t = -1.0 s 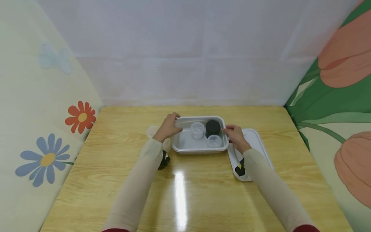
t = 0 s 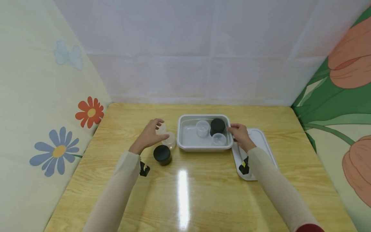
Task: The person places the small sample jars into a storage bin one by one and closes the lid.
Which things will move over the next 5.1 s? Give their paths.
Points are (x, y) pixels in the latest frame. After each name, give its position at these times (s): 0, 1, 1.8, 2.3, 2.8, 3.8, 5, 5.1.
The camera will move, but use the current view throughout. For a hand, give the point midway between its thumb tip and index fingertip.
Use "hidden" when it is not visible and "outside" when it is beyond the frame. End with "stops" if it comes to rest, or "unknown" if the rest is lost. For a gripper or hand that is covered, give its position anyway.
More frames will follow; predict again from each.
black-lidded jar: (162, 155) (162, 155) (162, 155) (162, 155) (160, 152) (158, 134) (181, 123) (184, 124)
left hand: (160, 128) (154, 148) (157, 152) (157, 153) (155, 150) (153, 132) (175, 120) (178, 121)

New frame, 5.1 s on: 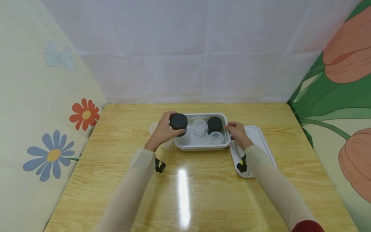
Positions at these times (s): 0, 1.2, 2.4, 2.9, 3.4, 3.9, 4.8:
black-lidded jar: (179, 124) (192, 130) (200, 135) stops
left hand: (174, 121) (187, 127) (194, 136) stops

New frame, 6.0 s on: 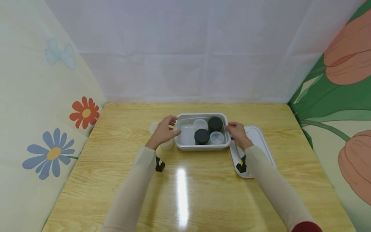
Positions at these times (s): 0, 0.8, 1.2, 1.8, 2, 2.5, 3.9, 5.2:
small clear plastic jar: (167, 143) (167, 143) (167, 143) (167, 140) (167, 139) (168, 140) (167, 139) (179, 118)
left hand: (173, 125) (161, 132) (159, 136) (161, 138) (162, 138) (164, 138) (163, 138) (174, 115)

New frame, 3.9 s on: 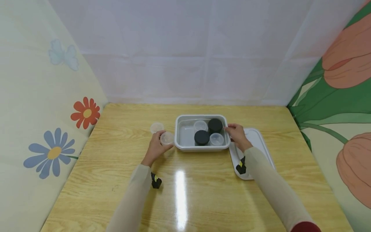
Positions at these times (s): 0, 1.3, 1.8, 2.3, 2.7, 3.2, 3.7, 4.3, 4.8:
small clear plastic jar: (167, 140) (179, 119) (185, 119) (183, 121) (186, 124) (188, 127) stops
left hand: (163, 138) (174, 116) (180, 117) (179, 119) (180, 121) (181, 125) (182, 125) (170, 121) (161, 122)

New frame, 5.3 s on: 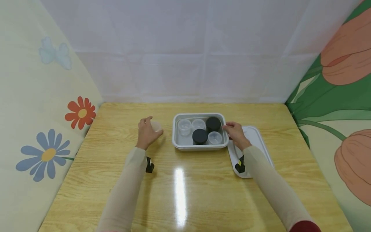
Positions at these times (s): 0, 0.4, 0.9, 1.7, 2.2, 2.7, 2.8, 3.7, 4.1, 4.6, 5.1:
small clear plastic jar: (155, 128) (155, 128) (154, 128) (154, 125) (159, 121) (166, 119) (167, 119) (182, 128) (181, 130) (183, 134) (184, 136)
left hand: (151, 124) (149, 126) (149, 127) (149, 123) (154, 118) (161, 117) (162, 118) (177, 125) (177, 128) (178, 134) (178, 134)

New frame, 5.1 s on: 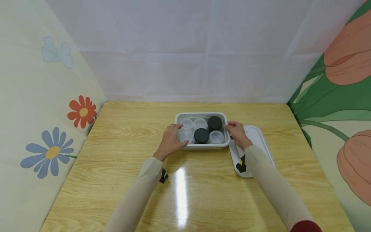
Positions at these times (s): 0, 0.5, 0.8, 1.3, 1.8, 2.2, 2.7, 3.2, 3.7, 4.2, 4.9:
left hand: (179, 133) (178, 132) (174, 130) (168, 132) (168, 144) (187, 156) (214, 165) (229, 173) (229, 171) (225, 165) (213, 155)
right hand: (219, 124) (219, 124) (224, 122) (234, 121) (242, 122) (249, 120) (254, 120) unknown

